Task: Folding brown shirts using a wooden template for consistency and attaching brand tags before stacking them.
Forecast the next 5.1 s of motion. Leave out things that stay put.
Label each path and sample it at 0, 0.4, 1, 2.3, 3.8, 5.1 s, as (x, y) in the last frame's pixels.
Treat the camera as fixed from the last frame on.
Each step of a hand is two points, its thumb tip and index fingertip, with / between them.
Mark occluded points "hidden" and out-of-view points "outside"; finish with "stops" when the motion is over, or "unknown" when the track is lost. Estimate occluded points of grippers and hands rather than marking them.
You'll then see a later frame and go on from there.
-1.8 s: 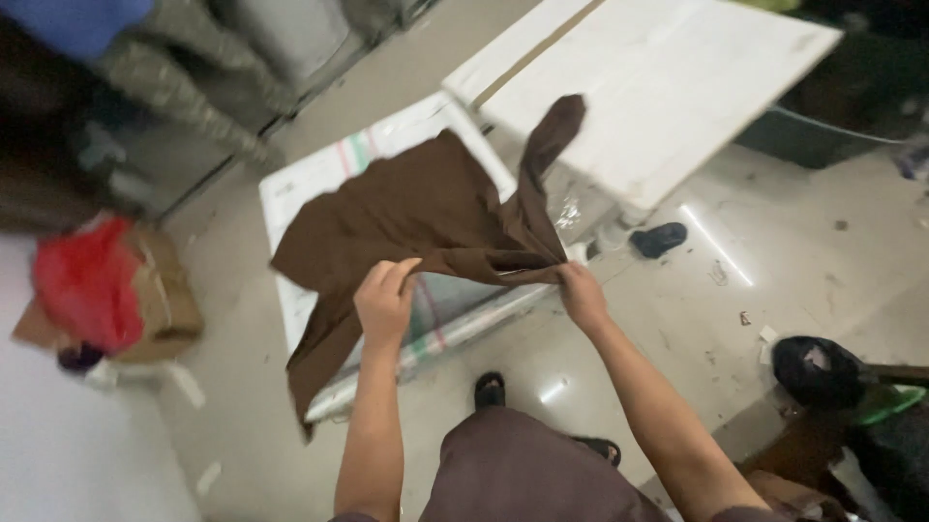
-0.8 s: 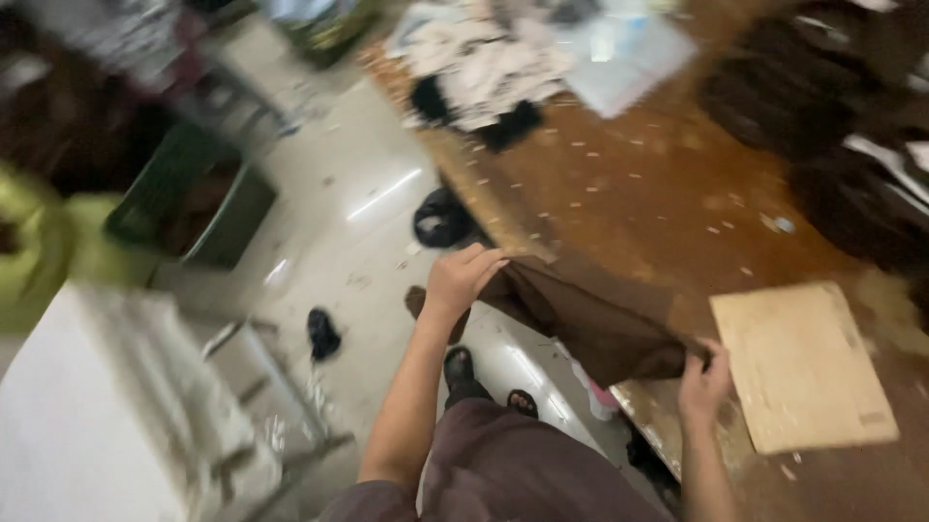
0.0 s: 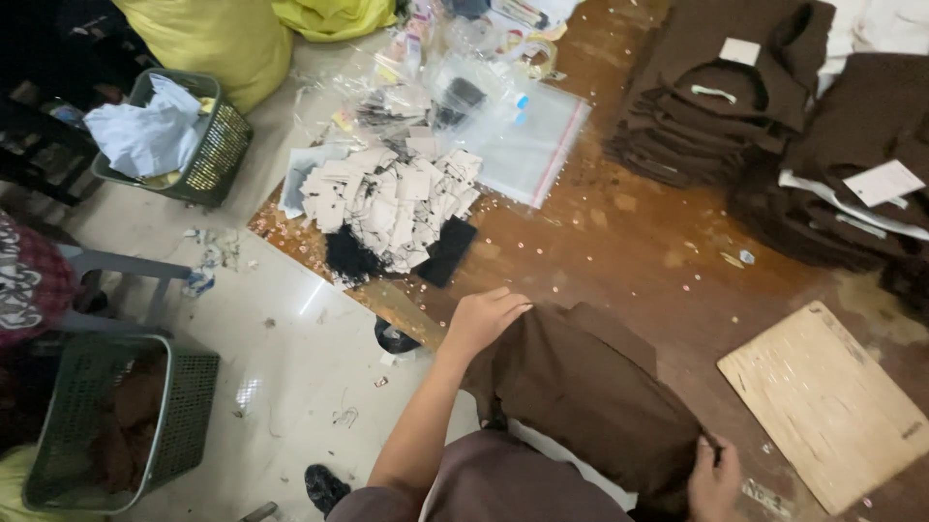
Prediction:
brown collared shirt: (588, 399) (622, 418) (813, 510) (709, 338) (653, 342) (653, 342)
wooden folding board: (824, 406) (824, 406) (824, 406) (824, 406) (824, 371) (549, 308)
left hand: (524, 305)/(523, 304) (536, 324)/(535, 321) (620, 421)/(615, 410) (621, 283)/(617, 261) (517, 324)/(503, 293) (463, 314)/(462, 314)
right hand: (705, 442)/(708, 437) (751, 435)/(754, 427) unknown

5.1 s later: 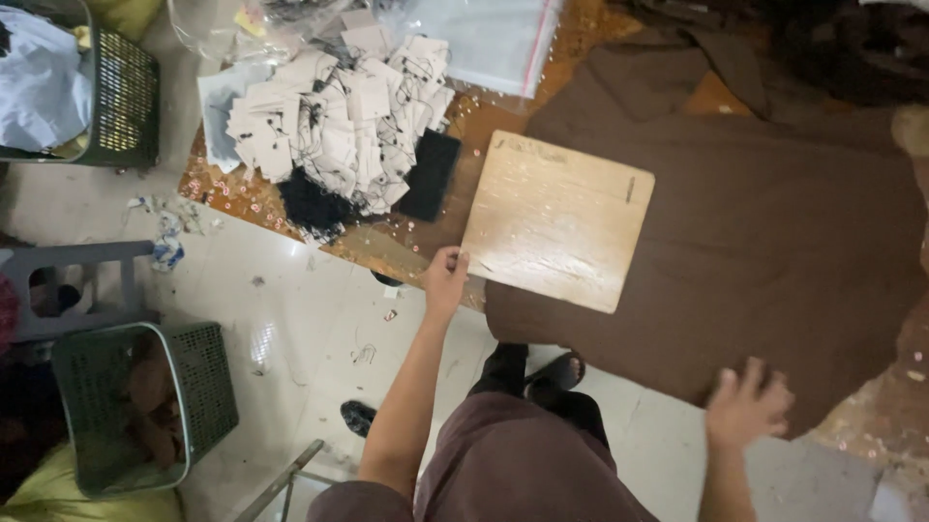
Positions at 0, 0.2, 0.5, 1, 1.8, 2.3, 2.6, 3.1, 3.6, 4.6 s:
brown collared shirt: (726, 246) (726, 246) (726, 246) (741, 334) (834, 238) (807, 244) (835, 243) (838, 254) (808, 207) (816, 149)
wooden folding board: (559, 220) (555, 222) (537, 198) stops
left hand: (463, 253)/(462, 252) (465, 270)/(456, 255) (512, 352)/(485, 329) (521, 369)/(505, 350) (559, 295)/(562, 273) (531, 312)/(511, 311) (560, 310)/(547, 316) (614, 228)/(604, 224) (585, 270)/(585, 243) (610, 90)/(598, 91)
right hand: (727, 371)/(754, 360) (793, 426)/(811, 441) (763, 423)/(724, 412) (761, 413)/(750, 412) (744, 331)/(768, 325) (830, 313)/(861, 310) (710, 313)/(712, 288) (696, 249)/(680, 205) (917, 236)/(919, 147) (883, 149)/(886, 137)

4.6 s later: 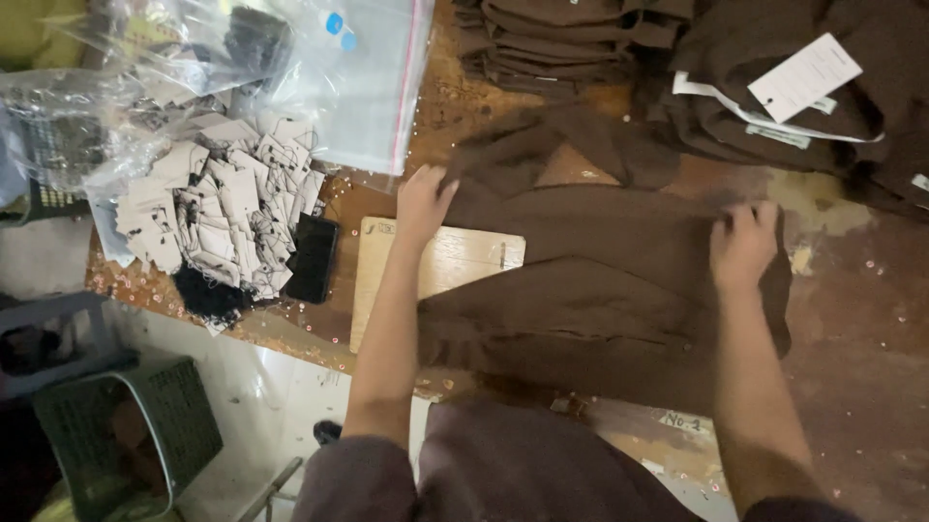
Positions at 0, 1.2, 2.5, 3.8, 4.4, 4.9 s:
brown collared shirt: (602, 283) (573, 334) (533, 357) (560, 317) (567, 346) (523, 326)
left hand: (453, 190)/(442, 192) (434, 307)/(427, 300) (478, 366)/(472, 335) (641, 382)/(626, 364) (675, 461)/(639, 430) (617, 423)/(607, 400)
right hand: (726, 229)/(728, 219) (617, 290)/(626, 276) (500, 290)/(516, 255) (713, 311)/(707, 300) (698, 357)/(667, 340) (631, 322)/(616, 308)

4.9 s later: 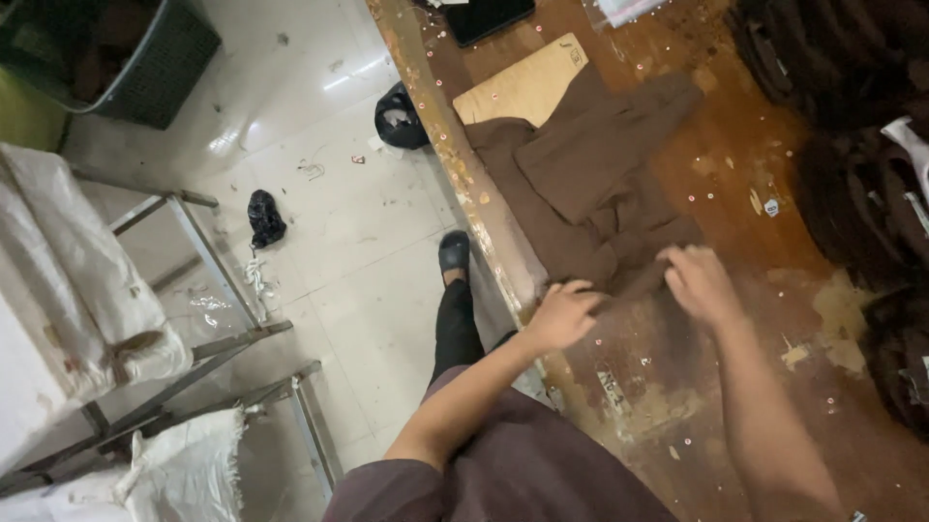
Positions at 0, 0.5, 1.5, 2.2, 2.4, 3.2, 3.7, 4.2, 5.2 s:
brown collared shirt: (595, 196) (539, 123) (575, 225) (584, 254) (593, 270) (598, 288) (576, 257) stops
wooden folding board: (523, 87) (516, 82) (594, 317) (589, 328) (589, 346) (575, 365) (608, 332) (636, 358) (756, 389)
left hand: (602, 312)/(602, 299) (477, 119)/(473, 137) (504, 296)/(521, 289) (531, 299)/(508, 281) (543, 319)/(518, 298) (531, 326)/(518, 305) (535, 315)/(507, 298) (529, 298)/(510, 294) (589, 234)/(578, 238)
right hand: (665, 269)/(660, 254) (534, 67)/(531, 58) (653, 243)/(646, 233) (644, 287)/(650, 292) (648, 305)/(645, 313) (640, 335)/(650, 335) (644, 341)/(652, 336) (650, 411)/(645, 415) (626, 315)/(625, 306)

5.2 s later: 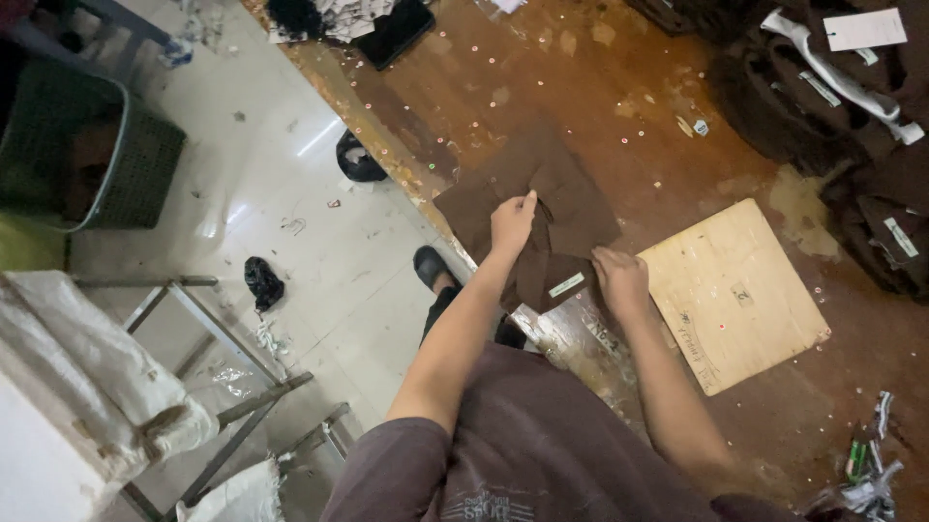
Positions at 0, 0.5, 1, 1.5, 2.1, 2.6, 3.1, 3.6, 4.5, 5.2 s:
brown collared shirt: (534, 218) (540, 216) (531, 209) (535, 221) (540, 224) (531, 228) (536, 225) (522, 207) (508, 173) (508, 173)
left hand: (533, 196)/(529, 204) (543, 189)/(536, 197) (559, 196)/(561, 170) (556, 189)/(557, 179) (485, 231)/(474, 214) (485, 241)/(466, 228) (482, 244)/(466, 229) (464, 223)/(446, 209) (403, 68)/(400, 61) (401, 53)/(397, 46)
right hand: (595, 263)/(591, 254) (620, 219)/(616, 224) (573, 225)/(574, 232) (577, 225)/(574, 233) (632, 214)/(640, 205) (587, 185)/(595, 180) (589, 183)/(599, 168) (524, 199)/(541, 174) outside outside

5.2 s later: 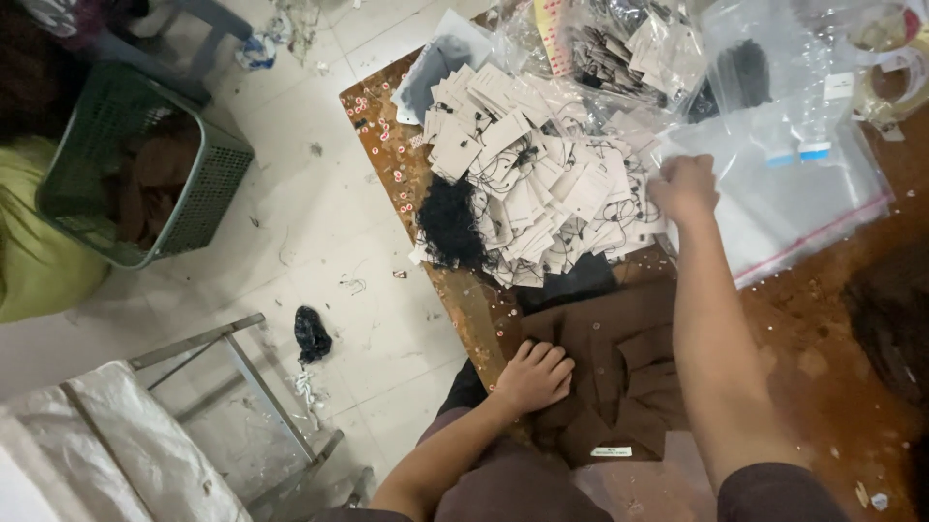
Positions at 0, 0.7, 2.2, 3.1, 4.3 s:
white paper brand tag: hidden (715, 307) outside outside outside
left hand: (569, 372)/(568, 362) (566, 383)/(562, 369) outside outside outside
right hand: (653, 184)/(666, 171) (751, 294)/(731, 296) outside outside outside

